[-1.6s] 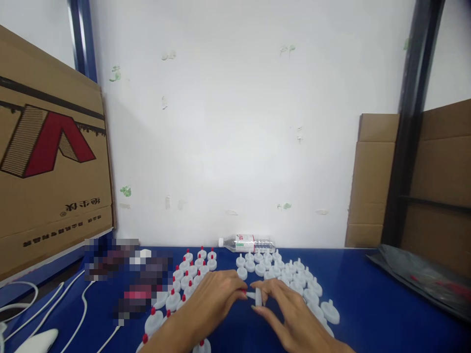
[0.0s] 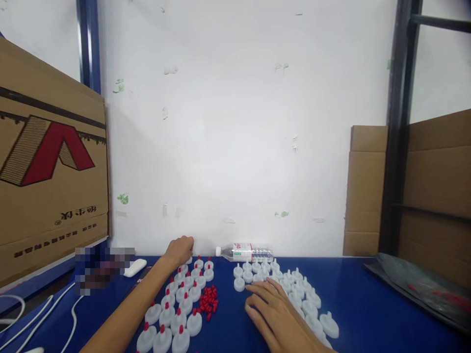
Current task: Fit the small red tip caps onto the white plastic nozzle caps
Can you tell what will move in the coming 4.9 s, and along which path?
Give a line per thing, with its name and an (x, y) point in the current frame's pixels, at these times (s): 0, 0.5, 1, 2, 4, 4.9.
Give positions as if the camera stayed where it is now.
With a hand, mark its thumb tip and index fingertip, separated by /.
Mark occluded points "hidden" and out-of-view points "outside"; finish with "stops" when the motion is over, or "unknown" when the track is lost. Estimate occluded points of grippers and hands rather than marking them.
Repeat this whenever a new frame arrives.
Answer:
white plastic nozzle cap: (239, 284) (239, 284) (237, 294) (239, 307) hidden hidden
right hand: (251, 309)/(244, 312) (244, 318)/(237, 295) (240, 327)/(231, 303) (241, 335)/(232, 306) (255, 302)/(241, 300) (231, 280)/(231, 273)

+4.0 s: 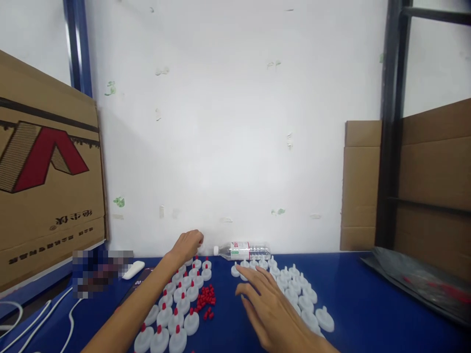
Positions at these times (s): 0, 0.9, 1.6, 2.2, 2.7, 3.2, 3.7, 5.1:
white plastic nozzle cap: (235, 271) hidden (249, 298) (245, 296) (244, 297) hidden hidden hidden
white plastic nozzle cap: hidden hidden (241, 274) (241, 274) (241, 274) (241, 274) (243, 274) (244, 299)
small red tip cap: hidden hidden (219, 287) (235, 295) hidden hidden hidden hidden
left hand: (209, 244)/(208, 237) (211, 290)/(217, 293) (219, 292)/(223, 295) (236, 294)/(239, 302) (239, 293)/(236, 316) (185, 248)/(184, 242) (203, 261)/(206, 267) (237, 290)/(236, 295)
right hand: (251, 299)/(237, 297) (228, 277)/(228, 271) (253, 307)/(239, 296) (249, 305)/(246, 300) (249, 304)/(243, 301) (250, 304)/(237, 297) (247, 284)/(237, 269) (247, 308)/(237, 291)

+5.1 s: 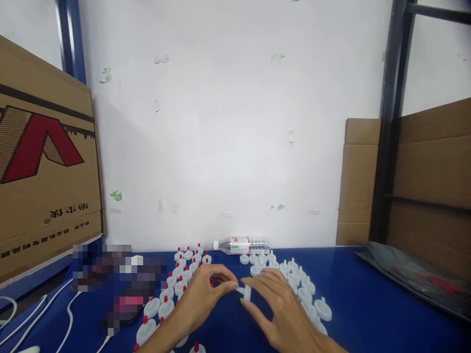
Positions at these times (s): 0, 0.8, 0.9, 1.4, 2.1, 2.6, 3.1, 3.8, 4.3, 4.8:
white plastic nozzle cap: (247, 292) (241, 278) (224, 258) hidden hidden hidden hidden hidden hidden hidden
white plastic nozzle cap: (255, 271) (255, 271) (255, 271) (255, 271) (251, 275) (251, 299) (248, 303) (254, 296) (255, 306) (246, 304)
small red tip cap: (235, 287) (234, 275) (218, 256) hidden hidden hidden hidden hidden hidden hidden
left hand: (240, 283)/(239, 288) (232, 272)/(235, 284) (217, 254)/(220, 255) (213, 247)/(213, 239) (212, 296)/(211, 299) (208, 292)/(208, 299) (240, 294)/(246, 297) (235, 292)/(243, 301) (239, 306)/(244, 314) (233, 292)/(240, 306)
right hand: (249, 301)/(240, 285) (250, 293)/(239, 268) (255, 284)/(243, 260) (263, 273)/(254, 274) (258, 271)/(252, 276) (251, 301)/(247, 305) (242, 317)/(239, 301) (244, 308)/(247, 292) (251, 307)/(248, 305) (250, 313)/(234, 283)

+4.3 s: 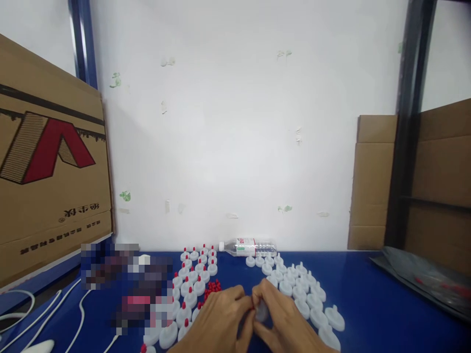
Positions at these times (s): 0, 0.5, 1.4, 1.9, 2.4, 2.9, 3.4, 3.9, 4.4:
white plastic nozzle cap: (261, 311) (252, 308) (194, 252) hidden hidden hidden hidden hidden hidden
white plastic nozzle cap: (272, 281) (272, 281) (272, 281) (267, 285) (263, 288) (259, 291) (250, 302) (251, 294) (254, 291)
left hand: (245, 310)/(250, 317) (239, 295)/(246, 310) (186, 248)/(191, 254) (196, 259)/(195, 253) (222, 290)/(224, 294) (223, 301)/(227, 307) (235, 294)/(244, 301) (234, 292)/(245, 296) (240, 289)/(248, 291)
right hand: (258, 311)/(254, 309) (256, 318)/(240, 286) (254, 311)/(234, 304) (265, 281)/(258, 281) (272, 284)/(257, 281) (267, 299)/(252, 271) (254, 313)/(248, 300) (252, 305)/(246, 287) (253, 299)/(251, 285)

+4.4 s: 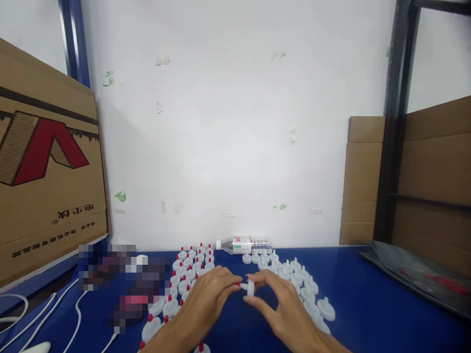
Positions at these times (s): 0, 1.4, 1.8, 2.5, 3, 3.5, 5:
white plastic nozzle cap: (250, 287) (207, 326) stops
white plastic nozzle cap: hidden hidden hidden (264, 280) (255, 295) stops
small red tip cap: (239, 285) (207, 309) (206, 311) stops
left hand: (237, 286)/(245, 287) (208, 320)/(209, 317) (210, 299)/(208, 320) (204, 281)/(199, 293) (201, 292)/(199, 298) (198, 295)/(200, 299) (239, 290)/(236, 315)
right hand: (250, 295)/(247, 281) (254, 301)/(239, 298) (261, 283)/(249, 277) (261, 284)/(257, 282) (255, 297)/(251, 302) (252, 311)/(242, 297) (259, 300)/(258, 307)

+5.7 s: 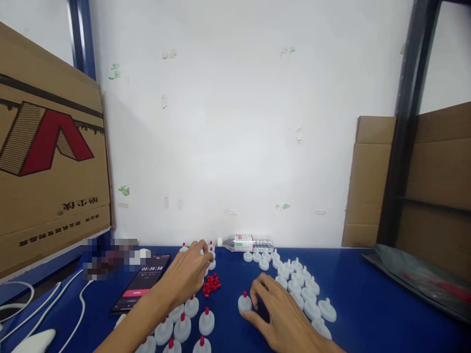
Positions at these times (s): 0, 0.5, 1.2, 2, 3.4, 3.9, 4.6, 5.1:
white plastic nozzle cap: (245, 304) (230, 265) stops
white plastic nozzle cap: (264, 265) (264, 265) (262, 270) (255, 288) (254, 293) (253, 289) (247, 306) (227, 281)
small red tip cap: (245, 294) (230, 257) stops
small red tip cap: hidden hidden hidden hidden (242, 289) (243, 285) (247, 297) (227, 272)
left hand: (204, 260)/(211, 264) (204, 261)/(205, 270) (202, 292)/(205, 297) (222, 280)/(228, 283) (241, 284)/(244, 298) (240, 286)/(239, 292) (209, 257)/(206, 266) (209, 268)/(210, 277)
right hand: (248, 311)/(254, 310) (255, 295)/(250, 302) (257, 284)/(252, 265) (254, 301)/(250, 307) (277, 318)/(249, 312) (255, 308)/(240, 306) (247, 311)/(251, 312) (257, 293)/(256, 299)

